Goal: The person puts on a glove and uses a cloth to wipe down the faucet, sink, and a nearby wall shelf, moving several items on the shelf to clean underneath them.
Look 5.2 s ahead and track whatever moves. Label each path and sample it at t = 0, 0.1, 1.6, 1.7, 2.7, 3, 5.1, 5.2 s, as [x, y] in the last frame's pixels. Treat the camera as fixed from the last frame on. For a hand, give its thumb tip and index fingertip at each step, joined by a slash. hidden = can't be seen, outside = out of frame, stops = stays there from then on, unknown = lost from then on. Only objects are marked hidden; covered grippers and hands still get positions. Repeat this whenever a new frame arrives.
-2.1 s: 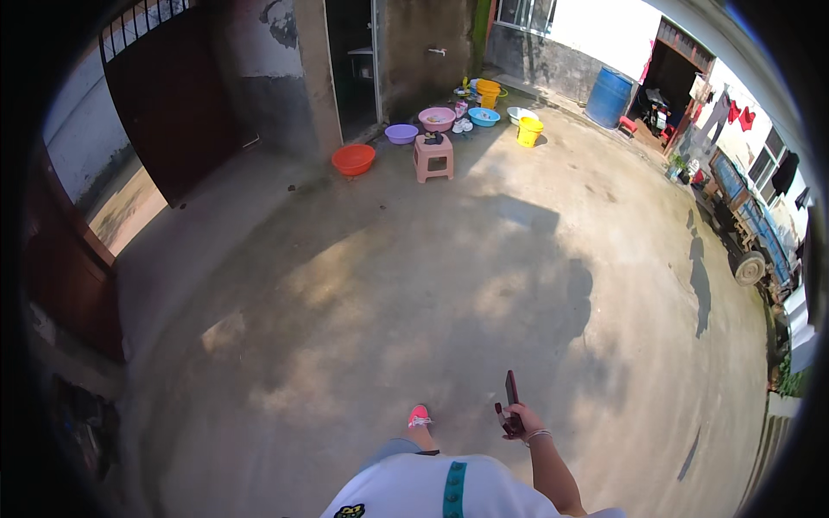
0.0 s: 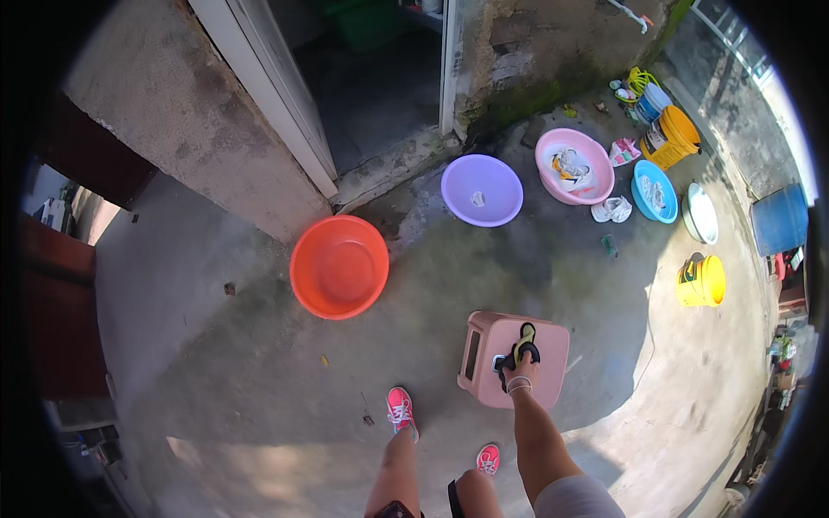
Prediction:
dark red phone with key bunch: hidden hidden [343, 74] [345, 71] [317, 51] [336, 26] outside outside
green and dark gray cloth: [518, 354] [512, 351] outside outside outside outside stops
left hand: outside/[370, 517] outside/[370, 513] [341, 84]/[342, 85] [344, 79]/[345, 81] [309, 54]/[313, 56] [327, 29]/[332, 30] outside outside
right hand: [502, 365]/[530, 341] [499, 363]/[518, 350] outside outside outside outside stops

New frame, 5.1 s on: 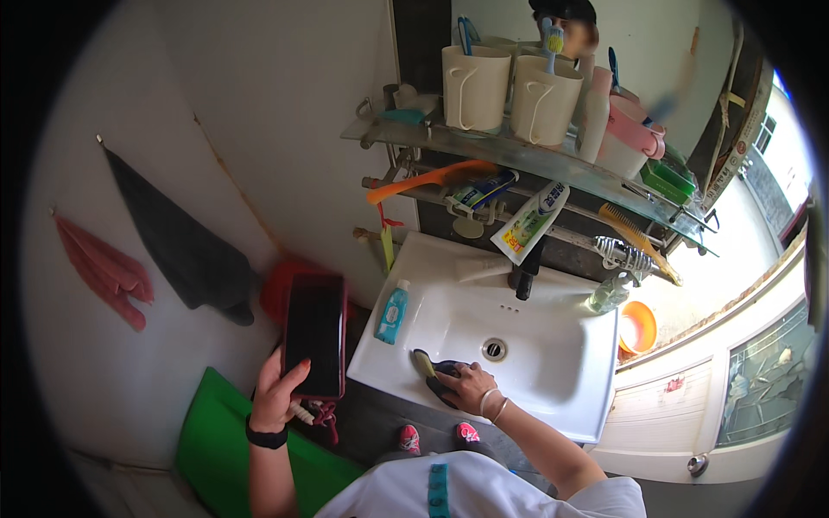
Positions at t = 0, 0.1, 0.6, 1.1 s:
dark red phone with key bunch: [315, 337] [337, 300] [408, 183] [424, 176]
green and dark gray cloth: [440, 376] [454, 381] [592, 377] [554, 290]
left hand: [305, 360]/[312, 338] [317, 319]/[329, 305] [387, 185]/[399, 190] [397, 188]/[408, 182]
right hand: [446, 394]/[437, 375] [457, 401]/[447, 382] [588, 394]/[598, 372] [550, 304]/[559, 289]

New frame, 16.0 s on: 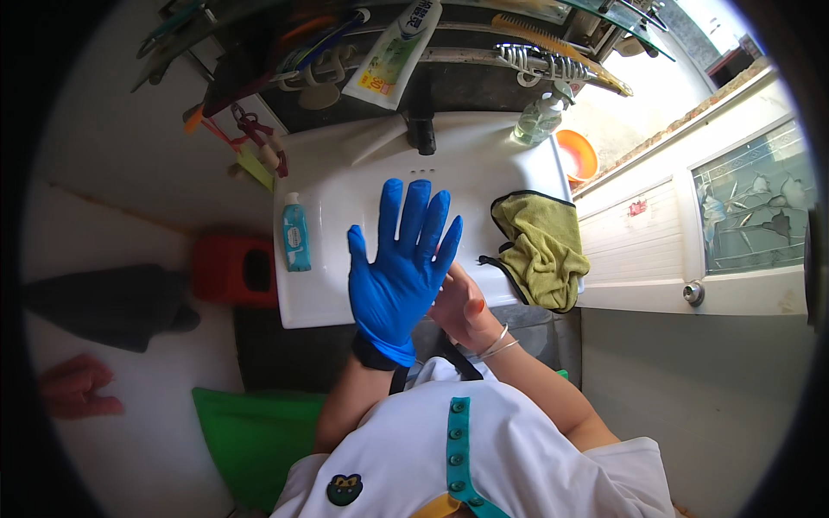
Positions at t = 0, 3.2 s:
green and dark gray cloth: [539, 249] [560, 169]
clear pump bottle: [539, 119] [556, 104]
left hand: [354, 230]/[392, 185] [543, 123]/[525, 100]
right hand: [457, 294]/[423, 254] [556, 149]/[563, 140]

